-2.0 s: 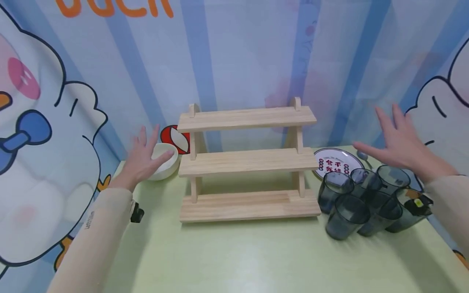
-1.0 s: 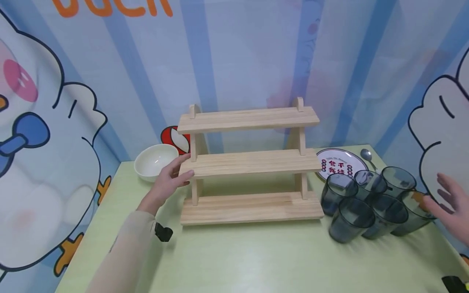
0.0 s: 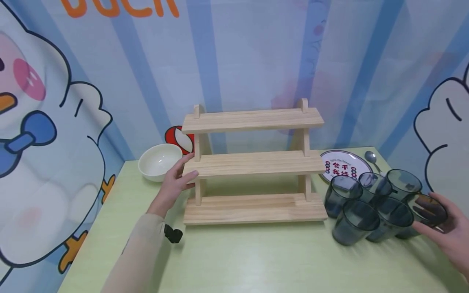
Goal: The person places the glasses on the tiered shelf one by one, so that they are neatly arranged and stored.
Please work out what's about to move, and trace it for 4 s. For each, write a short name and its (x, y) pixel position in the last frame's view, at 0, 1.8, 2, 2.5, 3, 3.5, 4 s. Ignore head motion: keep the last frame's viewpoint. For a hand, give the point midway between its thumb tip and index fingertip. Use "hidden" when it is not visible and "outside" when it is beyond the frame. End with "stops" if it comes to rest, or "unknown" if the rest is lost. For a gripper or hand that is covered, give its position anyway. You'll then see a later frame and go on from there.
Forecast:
smoky blue drinking glass: (424, 216) hidden (376, 155) (304, 143) (261, 122) (246, 104) (237, 102)

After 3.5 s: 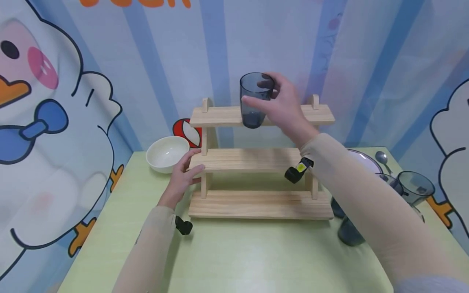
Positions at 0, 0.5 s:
smoky blue drinking glass: (256, 99) (246, 97)

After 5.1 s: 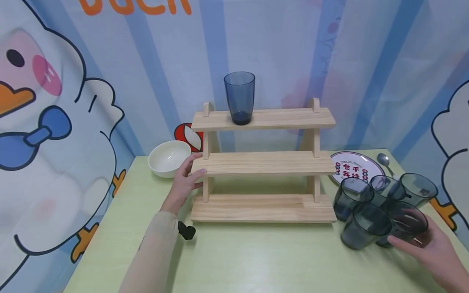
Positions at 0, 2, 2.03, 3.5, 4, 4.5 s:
smoky blue drinking glass: (404, 225) (423, 180) (419, 177) (303, 106) (290, 98) hidden
right hand: (378, 215) (408, 168) (408, 168) (292, 105) (281, 96) unknown

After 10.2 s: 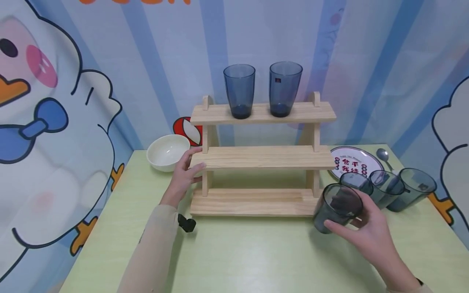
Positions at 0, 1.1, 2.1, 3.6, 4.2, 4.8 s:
smoky blue drinking glass: (337, 208) (275, 152) (246, 139) stops
right hand: (326, 198) (269, 145) (242, 132) (254, 138) (282, 156) (329, 170)

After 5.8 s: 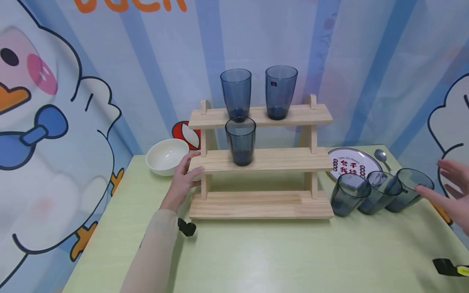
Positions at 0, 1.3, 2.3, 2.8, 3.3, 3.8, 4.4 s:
smoky blue drinking glass: (409, 190) (408, 189) (422, 191) (421, 174) (420, 152) (366, 147) (318, 142)
right hand: (416, 169) (392, 180) (411, 181) unknown

